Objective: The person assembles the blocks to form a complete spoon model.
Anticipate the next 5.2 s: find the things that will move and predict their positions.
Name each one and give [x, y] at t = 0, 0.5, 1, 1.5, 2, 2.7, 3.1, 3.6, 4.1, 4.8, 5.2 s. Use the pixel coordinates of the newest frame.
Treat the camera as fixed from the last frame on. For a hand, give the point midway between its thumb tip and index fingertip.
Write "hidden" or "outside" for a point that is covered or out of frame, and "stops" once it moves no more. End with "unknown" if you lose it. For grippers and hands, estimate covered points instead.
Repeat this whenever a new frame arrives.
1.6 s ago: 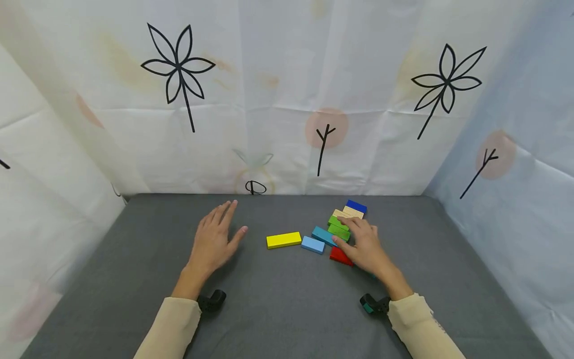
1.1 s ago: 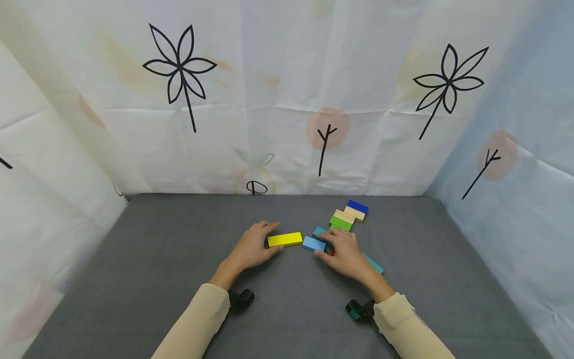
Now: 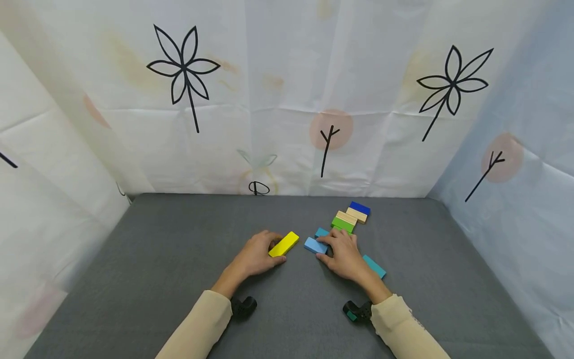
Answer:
light blue block: [316, 245] [316, 245] [316, 245] [315, 247] [316, 243] [292, 222] [288, 227] stops
right hand: [315, 250] [315, 251] [315, 250] [315, 251] [315, 245] [293, 224] [288, 227] [288, 226] [289, 225] [319, 233] [339, 256]

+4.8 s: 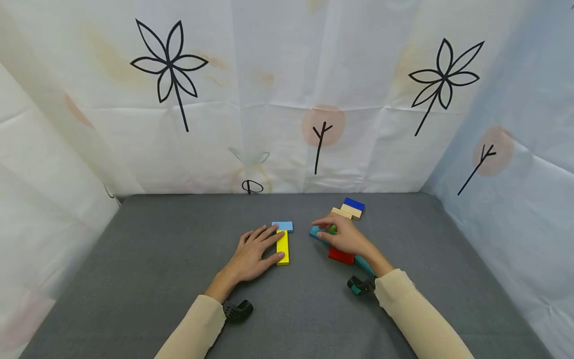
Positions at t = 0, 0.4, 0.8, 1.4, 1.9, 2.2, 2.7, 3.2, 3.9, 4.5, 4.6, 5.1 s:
red block: [342, 256] [341, 254] [340, 258] [335, 262] [299, 270] [285, 273] [283, 276] stops
right hand: [314, 231] [334, 254] [334, 260] [332, 265] [295, 272] [281, 275] [279, 279] [279, 280] [281, 279] [341, 258] [348, 261] [358, 270]

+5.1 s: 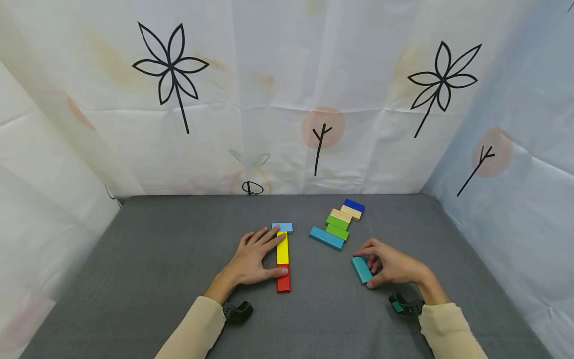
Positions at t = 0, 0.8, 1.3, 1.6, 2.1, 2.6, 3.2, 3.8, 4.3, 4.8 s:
short teal block: [362, 270] [297, 298] [287, 307] stops
long teal block: [326, 238] [326, 238] [326, 238] [326, 238] [326, 238] [326, 238] [326, 238] [326, 242] [302, 220] [285, 218]
right hand: [358, 271] [292, 299] [280, 311] [278, 312] [276, 312] [279, 306] [331, 246] [328, 248] [306, 223] [287, 218]

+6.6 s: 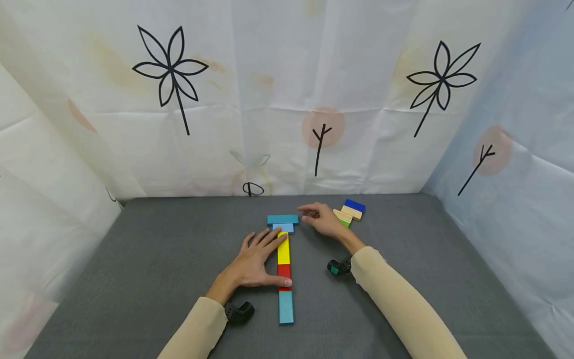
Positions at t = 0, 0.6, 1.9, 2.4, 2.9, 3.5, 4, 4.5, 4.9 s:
green block: hidden [337, 232] [327, 239] [301, 210] [273, 204] [269, 207] stops
left hand: [287, 256] [281, 237] unknown
right hand: [300, 215] [336, 230] [326, 241] [301, 211] [271, 203] stops

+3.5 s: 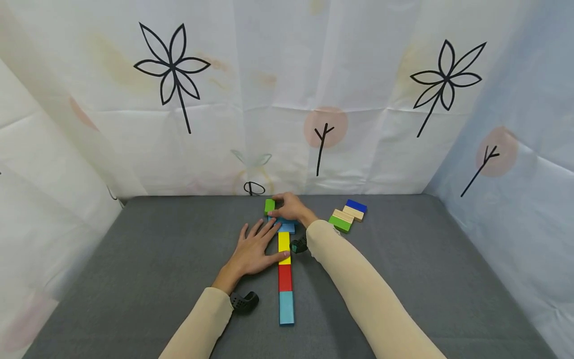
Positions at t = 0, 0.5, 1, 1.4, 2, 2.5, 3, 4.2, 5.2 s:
right hand: [268, 205] [269, 205] [269, 205] [268, 205] [279, 198] [319, 214] [340, 225] [340, 231] [334, 235]

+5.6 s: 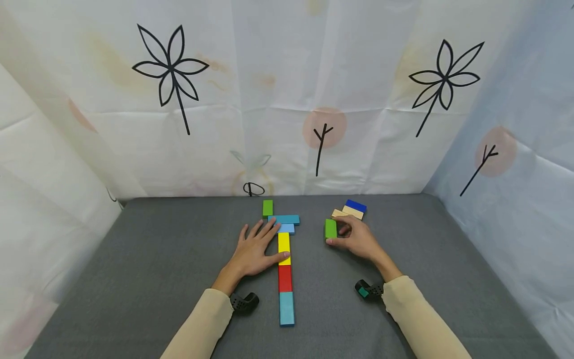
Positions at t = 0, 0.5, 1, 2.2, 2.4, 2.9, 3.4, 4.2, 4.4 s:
green block: [331, 229] [306, 206] [298, 206] stops
right hand: [329, 231] [304, 207] [296, 205] [296, 204] [300, 203] [321, 205] [343, 219] stops

